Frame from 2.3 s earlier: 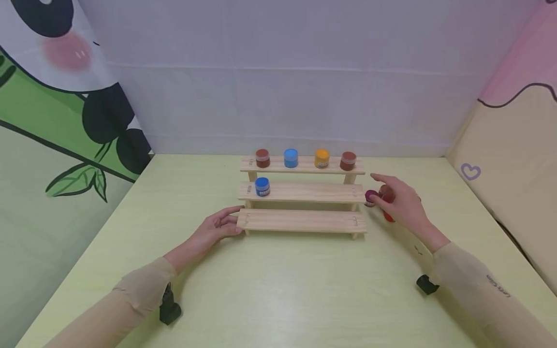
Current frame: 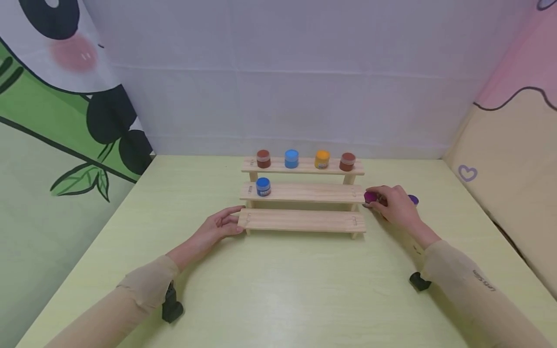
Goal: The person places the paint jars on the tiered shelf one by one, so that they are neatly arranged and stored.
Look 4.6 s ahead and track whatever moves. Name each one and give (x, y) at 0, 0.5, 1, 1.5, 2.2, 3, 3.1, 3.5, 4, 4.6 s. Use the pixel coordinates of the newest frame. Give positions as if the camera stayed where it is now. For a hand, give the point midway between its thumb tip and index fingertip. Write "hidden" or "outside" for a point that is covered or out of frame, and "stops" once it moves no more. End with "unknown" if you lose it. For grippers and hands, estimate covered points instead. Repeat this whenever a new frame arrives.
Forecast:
magenta paint jar: (370, 198) (370, 198) (372, 184) (380, 156) (358, 153) (320, 167) (316, 169) (303, 177) (295, 182) (291, 187)
right hand: (359, 197) (359, 197) (364, 182) (370, 154) (349, 151) (313, 166) (309, 168) (296, 174) (286, 179) (284, 184)

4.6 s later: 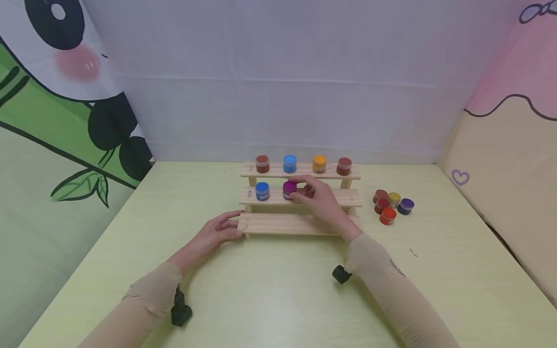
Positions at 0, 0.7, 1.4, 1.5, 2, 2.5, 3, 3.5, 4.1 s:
right hand: (282, 188) (282, 189) (282, 188) (283, 188) (305, 187) (335, 186) (353, 186) (363, 190) (375, 193)

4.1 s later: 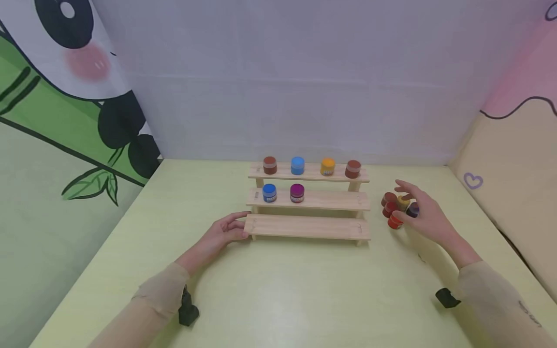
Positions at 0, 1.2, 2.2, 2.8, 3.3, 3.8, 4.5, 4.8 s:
bright red paint jar: (395, 221) (397, 222) (393, 226) (393, 227) (394, 227) (393, 212) (388, 203) (381, 198)
right hand: (385, 197) (388, 216) (383, 225) (384, 223) (384, 222) (384, 210) (379, 199) (373, 194)

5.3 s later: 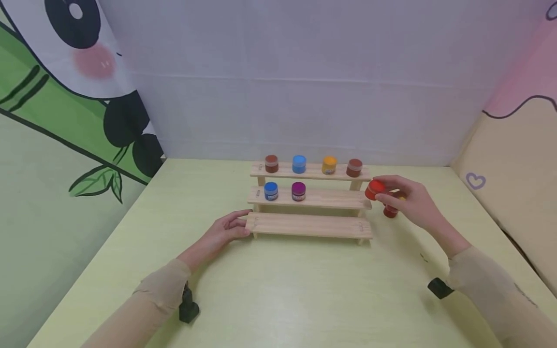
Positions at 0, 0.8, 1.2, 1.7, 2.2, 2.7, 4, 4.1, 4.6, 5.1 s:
bright red paint jar: (375, 189) (360, 188) (354, 189) (347, 192) (337, 193) (334, 193) (328, 194) stops
right hand: (367, 188) (352, 186) (347, 187) (340, 189) (330, 191) (327, 190) (321, 190) stops

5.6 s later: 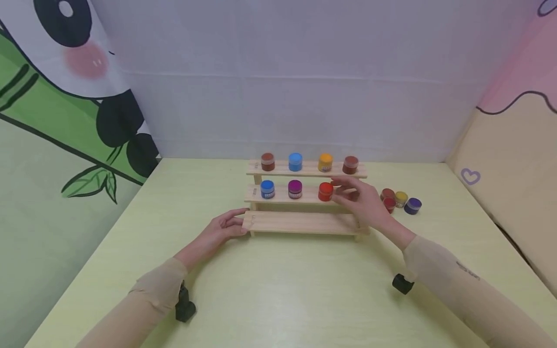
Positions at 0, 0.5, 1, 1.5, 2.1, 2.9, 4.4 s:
right hand: (324, 189) (333, 186) (359, 185) (380, 192) (379, 200) (382, 203) (375, 203)

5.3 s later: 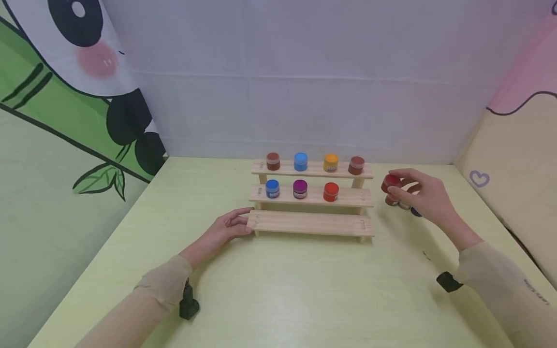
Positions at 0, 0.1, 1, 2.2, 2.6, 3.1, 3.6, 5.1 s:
dark red paint jar: (390, 184) (388, 182) (370, 183) (358, 194) stops
right hand: (380, 182) (379, 180) (361, 180) (349, 191) (350, 191) (350, 192) (350, 191) (398, 186)

